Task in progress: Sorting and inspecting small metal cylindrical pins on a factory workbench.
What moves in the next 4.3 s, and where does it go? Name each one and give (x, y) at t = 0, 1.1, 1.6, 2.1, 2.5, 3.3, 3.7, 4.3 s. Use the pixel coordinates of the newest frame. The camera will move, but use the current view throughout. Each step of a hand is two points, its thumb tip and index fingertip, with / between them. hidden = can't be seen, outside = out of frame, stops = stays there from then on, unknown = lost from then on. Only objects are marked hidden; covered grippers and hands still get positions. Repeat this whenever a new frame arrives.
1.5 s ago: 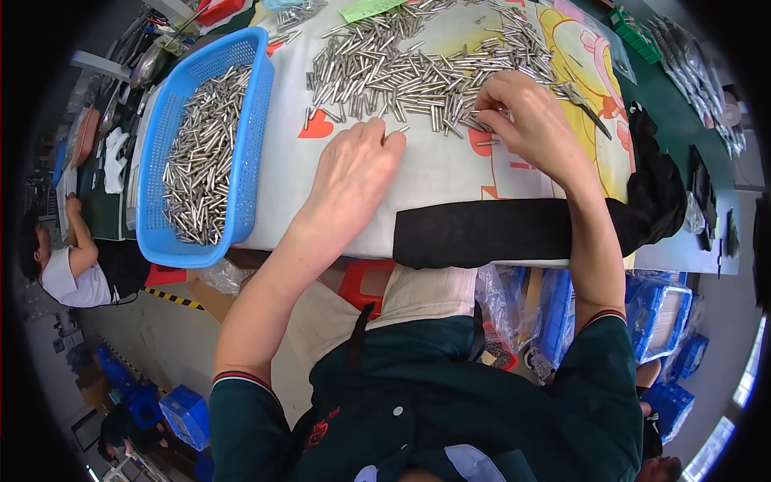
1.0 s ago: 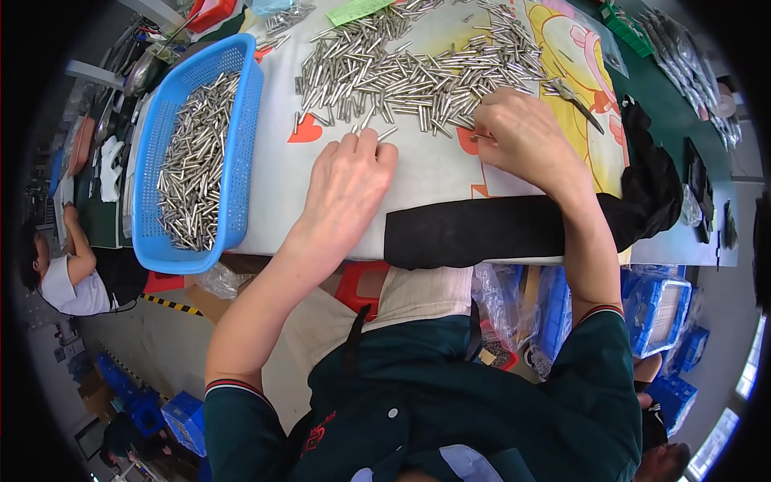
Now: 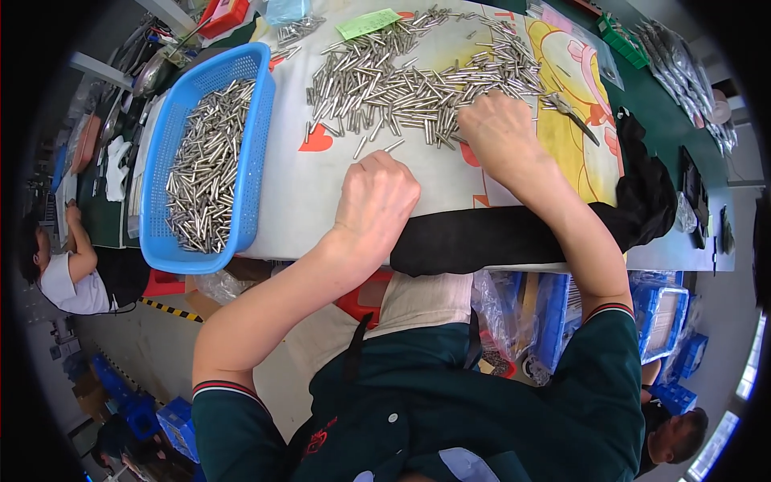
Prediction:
bunch of small steel pins: hidden (409, 135) (404, 137) (405, 140) (409, 150) (404, 151) (404, 151) (397, 145)
left hand: (371, 189)/(374, 186) (394, 140)/(398, 125) (393, 142)/(402, 134) (398, 147)/(404, 145) (393, 145)/(406, 150) (381, 139)/(407, 146) stops
right hand: (476, 132)/(478, 130) (413, 144)/(411, 129) (409, 148)/(417, 148) (416, 144)/(415, 145) (411, 145)/(420, 153) (409, 145)/(424, 154) (409, 145)/(424, 154) (412, 154)/(411, 136)

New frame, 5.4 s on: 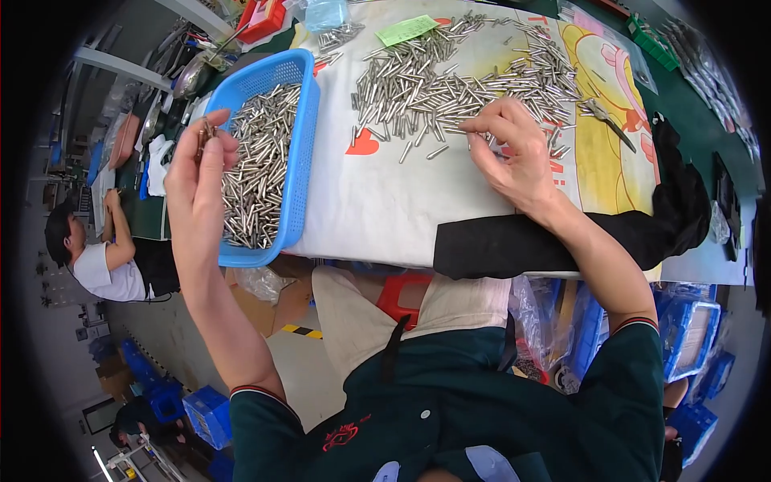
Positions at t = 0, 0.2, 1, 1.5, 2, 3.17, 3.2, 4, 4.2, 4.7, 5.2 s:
left hand: (227, 137)/(228, 116) (296, 157)/(297, 133) (387, 169)/(393, 159) (405, 141)/(410, 133) (385, 170)/(390, 164) (440, 152)/(443, 148) (441, 151)/(443, 148) (449, 129)/(451, 116) (449, 130)/(453, 118) (452, 130)/(455, 118) (452, 130)/(460, 127)
right hand: (474, 138)/(468, 130) (448, 162)/(448, 154) (493, 116)/(490, 107) (477, 138)/(476, 133) (481, 137)/(483, 133) (522, 186)/(525, 183) (522, 186)/(525, 183) (469, 134)/(468, 122) (469, 135)/(465, 121) (467, 136)/(466, 129) (463, 138)/(474, 144)

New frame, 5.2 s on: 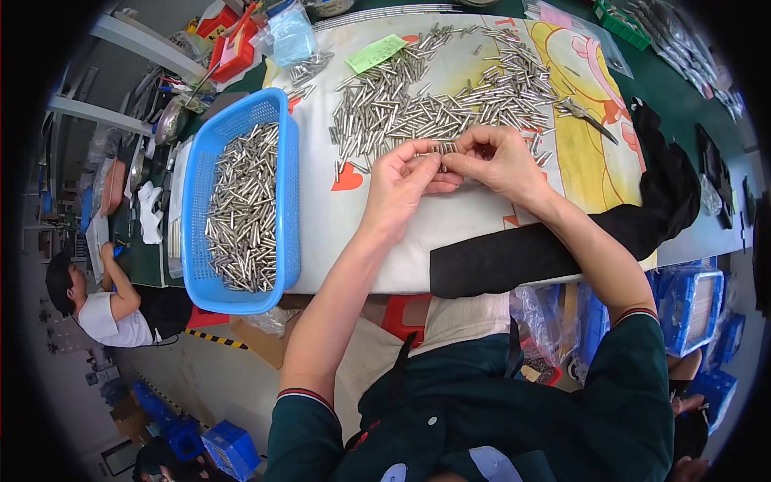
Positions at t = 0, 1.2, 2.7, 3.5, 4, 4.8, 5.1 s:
dark metal scraper tool with wrapped handle: (590, 120) (590, 120) (590, 120) (590, 120) (590, 120) (590, 120) (571, 104)
bunch of small steel pins: (443, 154) (439, 161) (423, 157) (426, 163) (412, 201) (464, 234) hidden
single small steel pin: hidden hidden hidden hidden (416, 198) (464, 232) (477, 251)
left hand: (431, 153)/(439, 149) (426, 157)/(438, 150) (401, 151)/(432, 145) (412, 156)/(437, 147) (406, 175)/(424, 185) (458, 242)/(461, 232) (461, 254)/(465, 250)
right hand: (442, 160)/(454, 163) (445, 158)/(448, 153) (450, 167)/(438, 148) (445, 172)/(439, 155) (456, 168)/(459, 163) (485, 202)/(480, 180) (573, 109)/(568, 92)

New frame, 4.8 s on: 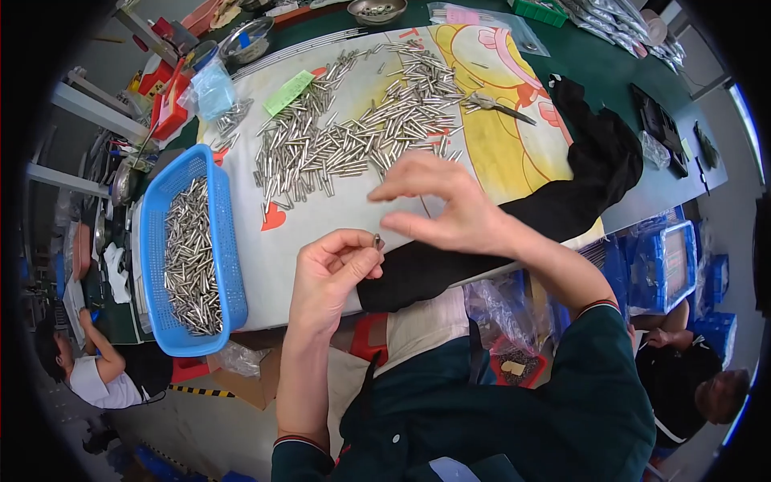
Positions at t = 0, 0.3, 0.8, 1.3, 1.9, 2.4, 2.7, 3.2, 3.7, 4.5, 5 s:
dark metal scraper tool with wrapped handle: (504, 110) (484, 94) (529, 136) (416, 247) (453, 226) (416, 250) (412, 251) (408, 252) hidden hidden (445, 118)
single small steel pin: (378, 242) (404, 257) (397, 264) (401, 256) (401, 258) (402, 258) (401, 258) (402, 259) (404, 256) (334, 249) hidden
left hand: (373, 253)/(376, 242) (389, 263)/(391, 259) (386, 270)/(386, 264) (389, 263)/(387, 259) (387, 266)/(387, 262) (388, 266)/(386, 262) (389, 265)/(387, 262) (389, 265)/(388, 262) (393, 263)/(390, 258) (325, 247)/(342, 231) (182, 280)/(176, 261)
right hand: (393, 209)/(383, 189) (488, 98)/(481, 83) (561, 97)/(539, 88) (455, 164)/(465, 222) (450, 175)/(457, 236) (465, 158)/(472, 226) (462, 160)/(471, 229) (449, 163)/(463, 229) (418, 192)/(446, 243) (461, 76)/(463, 75) (428, 105)/(431, 101)

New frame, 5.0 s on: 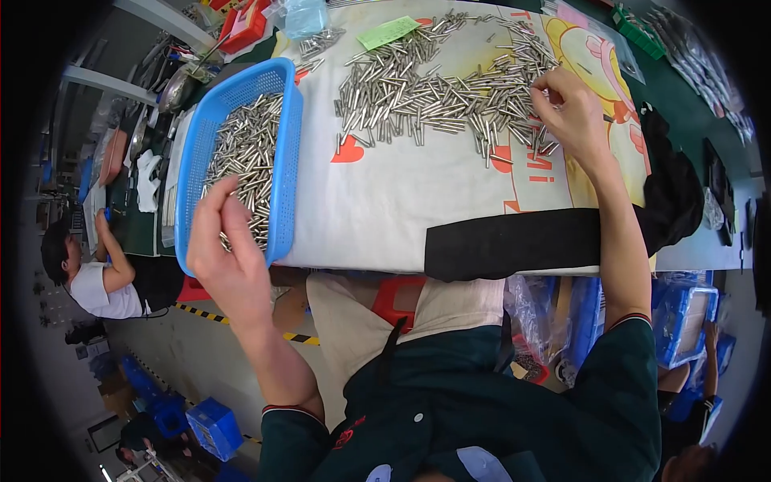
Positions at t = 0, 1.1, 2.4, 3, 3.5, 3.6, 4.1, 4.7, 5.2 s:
left hand: (231, 198)/(230, 175) (385, 189)/(388, 167) (378, 181)/(391, 168) (388, 175)/(394, 165) (390, 180)/(393, 174) (394, 175)/(397, 169) (394, 177)/(400, 167) (383, 191)/(387, 183) (377, 187)/(379, 179)
right hand: (534, 93)/(537, 90) (442, 140)/(445, 136) (450, 127)/(452, 121) (451, 144)/(451, 138) (460, 140)/(462, 136) (460, 140)/(462, 135) (454, 155)/(451, 149) (448, 158)/(450, 155) (446, 157)/(447, 155)

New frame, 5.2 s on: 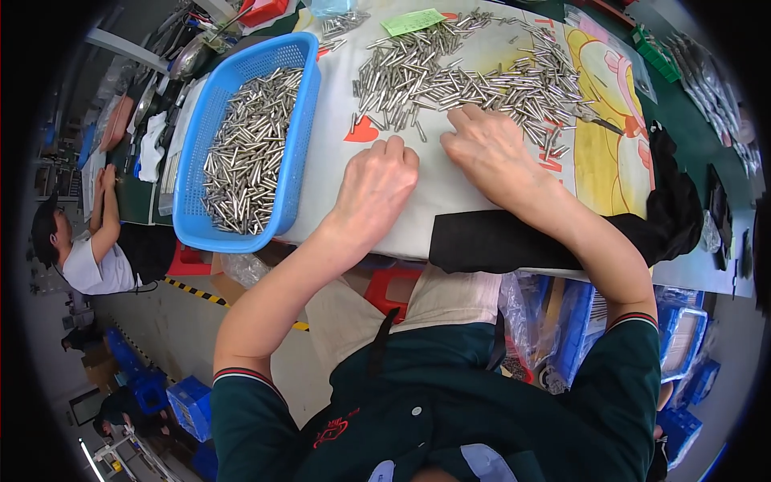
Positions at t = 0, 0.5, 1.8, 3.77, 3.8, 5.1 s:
bunch of small steel pins: hidden (446, 121) (438, 132) (421, 129) stops
left hand: (386, 172)/(390, 165) (433, 122)/(439, 109) (433, 133)/(443, 138) (399, 120)/(435, 123) (398, 119)/(433, 122) (397, 121)/(426, 119)
right hand: (459, 149)/(460, 147) (451, 131)/(451, 116) (448, 136)/(452, 139) (445, 151)/(433, 109) (445, 150)/(433, 109) (440, 164)/(426, 121)

